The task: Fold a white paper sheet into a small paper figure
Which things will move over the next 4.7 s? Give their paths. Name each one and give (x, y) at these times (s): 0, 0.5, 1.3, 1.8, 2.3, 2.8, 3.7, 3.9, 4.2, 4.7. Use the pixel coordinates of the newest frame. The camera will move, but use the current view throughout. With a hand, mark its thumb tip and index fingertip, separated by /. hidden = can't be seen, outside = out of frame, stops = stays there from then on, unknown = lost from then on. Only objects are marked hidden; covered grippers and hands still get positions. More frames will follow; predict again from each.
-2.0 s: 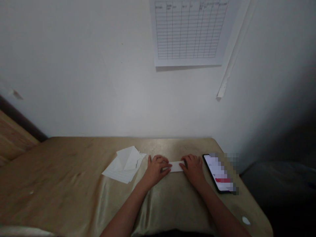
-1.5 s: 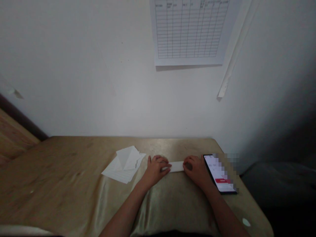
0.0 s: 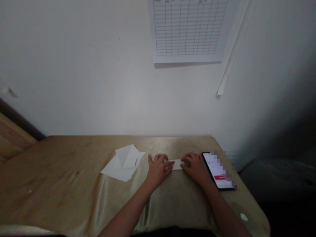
left hand: (172, 167)/(175, 163) (172, 168)/(175, 163) (175, 169)/(174, 163) (173, 170)/(174, 163) (168, 171)/(172, 165) (164, 171)/(169, 165) (173, 171)/(169, 164) (170, 171)/(168, 165) stops
right hand: (183, 164)/(181, 161) (184, 164)/(182, 161) (178, 167)/(182, 161) (180, 168)/(181, 160) (184, 169)/(181, 160) (187, 169)/(182, 160) (182, 169)/(182, 160) (184, 169)/(182, 160) (188, 169)/(183, 160) (191, 169)/(182, 160)

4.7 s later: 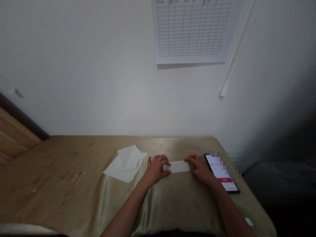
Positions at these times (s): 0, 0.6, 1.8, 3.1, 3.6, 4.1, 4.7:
left hand: (169, 173)/(170, 166) (180, 172)/(172, 164) (168, 172)/(171, 165) (178, 172)/(171, 165) (172, 172)/(171, 166) (169, 173)/(170, 166) (169, 170)/(171, 164)
right hand: (193, 170)/(185, 161) (182, 170)/(184, 161) (191, 171)/(185, 161) (181, 170)/(184, 161) (187, 171)/(184, 162) (193, 171)/(185, 162) (188, 172)/(183, 163)

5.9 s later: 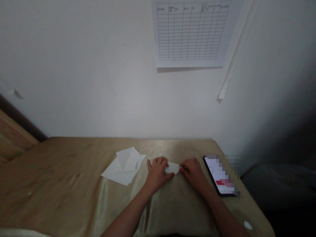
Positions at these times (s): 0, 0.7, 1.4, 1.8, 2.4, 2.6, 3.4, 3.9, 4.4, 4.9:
left hand: (172, 174)/(168, 167) (172, 174)/(168, 166) (172, 174)/(170, 165) (172, 172)/(170, 165) (173, 173)/(171, 164) (174, 173)/(176, 164) stops

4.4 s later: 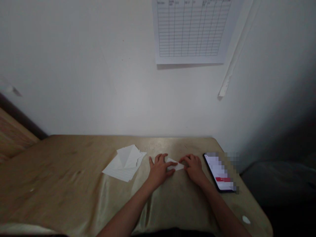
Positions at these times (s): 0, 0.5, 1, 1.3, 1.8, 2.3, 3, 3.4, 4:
left hand: (174, 171)/(176, 164) (174, 171)/(175, 164) (175, 170)/(173, 163) (174, 171)/(173, 164) (172, 173)/(174, 163) (170, 169)/(172, 164) (170, 166)/(172, 164) (170, 164)/(171, 163) (169, 165)/(170, 165)
right hand: (187, 167)/(180, 162) (187, 165)/(182, 162) (178, 167)/(182, 161) (181, 163)/(182, 161) (184, 161)/(183, 160) (182, 165)/(178, 162) (181, 164)/(179, 162) stops

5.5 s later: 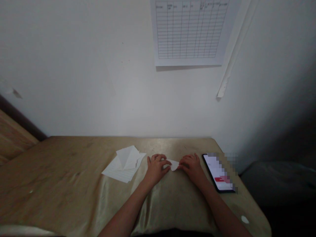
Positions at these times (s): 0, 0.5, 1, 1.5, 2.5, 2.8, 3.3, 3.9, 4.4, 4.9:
left hand: (169, 169)/(171, 165) (172, 173)/(172, 168) (173, 174)/(171, 168) (173, 176)/(171, 168) (173, 176)/(175, 168) (173, 176)/(174, 169) (173, 174)/(173, 166) stops
right hand: (179, 165)/(179, 166) (177, 165)/(179, 168) (176, 164)/(178, 166) (177, 163)/(178, 165) (178, 163)/(179, 163) (178, 163)/(179, 163) (176, 168)/(179, 162) (179, 165)/(180, 163) (184, 162)/(183, 158) (183, 161)/(182, 159)

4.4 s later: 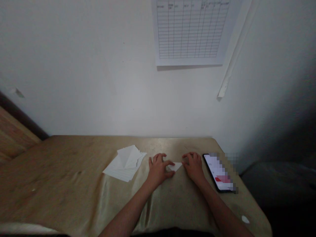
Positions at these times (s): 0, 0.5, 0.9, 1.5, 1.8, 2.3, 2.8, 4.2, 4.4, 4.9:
left hand: (173, 174)/(174, 165) (172, 172)/(174, 166) (171, 170)/(174, 165) (171, 168)/(174, 165) (171, 169)/(174, 165) (171, 169)/(174, 165) (171, 169)/(174, 165) (173, 174)/(173, 164) (173, 173)/(173, 163) (169, 169)/(169, 162)
right hand: (185, 162)/(183, 158) (184, 161)/(183, 159) (180, 166)/(181, 160) (176, 170)/(179, 160) (184, 163)/(182, 159) (179, 168)/(180, 158) (175, 173)/(179, 159) (179, 166)/(180, 160) (177, 167)/(180, 160) (177, 168)/(178, 162)

